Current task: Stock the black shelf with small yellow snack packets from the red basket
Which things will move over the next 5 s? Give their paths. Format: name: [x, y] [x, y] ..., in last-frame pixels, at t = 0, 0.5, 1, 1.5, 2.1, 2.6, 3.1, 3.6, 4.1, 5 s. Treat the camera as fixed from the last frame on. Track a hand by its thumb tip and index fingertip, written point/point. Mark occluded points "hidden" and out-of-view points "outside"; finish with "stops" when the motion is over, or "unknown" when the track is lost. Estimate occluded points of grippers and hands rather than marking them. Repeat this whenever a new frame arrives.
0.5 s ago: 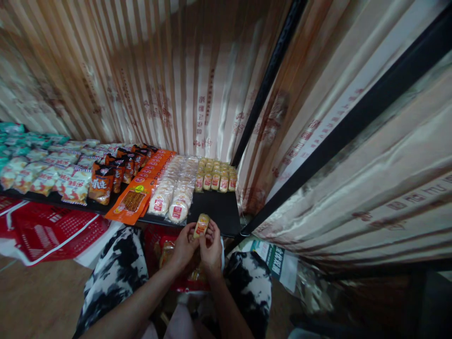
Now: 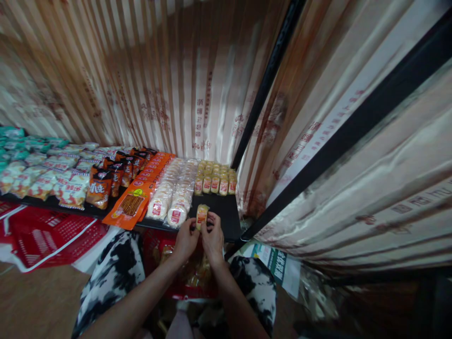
small yellow snack packet with red label: [202, 217] [202, 204] [200, 198] [200, 194] stops
left hand: [198, 231]/[199, 221] [201, 224]/[202, 209] [202, 220]/[203, 204] [204, 206]/[200, 200] [203, 201]/[201, 195] [203, 200]/[204, 195] [203, 201]/[206, 196] unknown
right hand: [205, 221]/[208, 214] [205, 207]/[209, 199] [203, 202]/[206, 193] [202, 200]/[205, 191] [203, 200]/[203, 189] [205, 202]/[200, 193] [203, 201]/[199, 194] [204, 202]/[198, 194] [206, 203]/[200, 194] [210, 224]/[209, 215]

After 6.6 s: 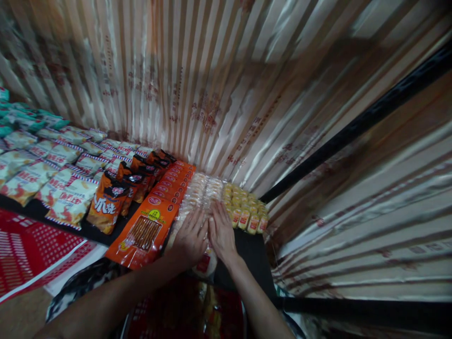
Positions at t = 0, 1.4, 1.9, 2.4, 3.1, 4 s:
left hand: [210, 240]/[211, 221] [214, 259]/[217, 239] [214, 258]/[218, 239] [212, 259]/[222, 242] [236, 208]/[235, 200] [243, 205]/[238, 196]
right hand: [213, 220]/[212, 206] [195, 196]/[198, 187] [198, 193]/[200, 186] [231, 208]/[232, 200] [249, 220]/[253, 210] [241, 217]/[244, 207]

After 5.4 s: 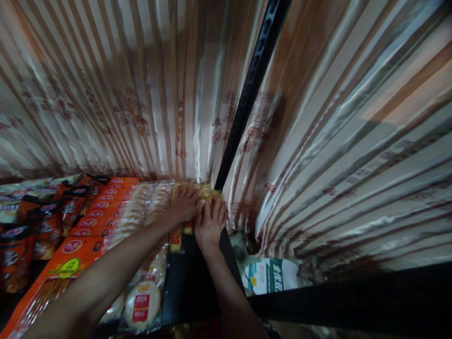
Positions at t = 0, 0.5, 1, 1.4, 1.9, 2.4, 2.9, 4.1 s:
left hand: [203, 202]/[200, 191] [214, 198]/[214, 192] [217, 198]/[219, 194] [207, 205]/[207, 196] [204, 213]/[205, 201] [204, 216]/[204, 201] [206, 214]/[209, 201] [205, 215]/[208, 202]
right hand: [200, 213]/[207, 201] [203, 214]/[214, 200] [201, 214]/[217, 201] [209, 212]/[222, 202] [211, 212]/[219, 199] [211, 210]/[219, 201] [211, 208]/[216, 200] [211, 207]/[216, 200]

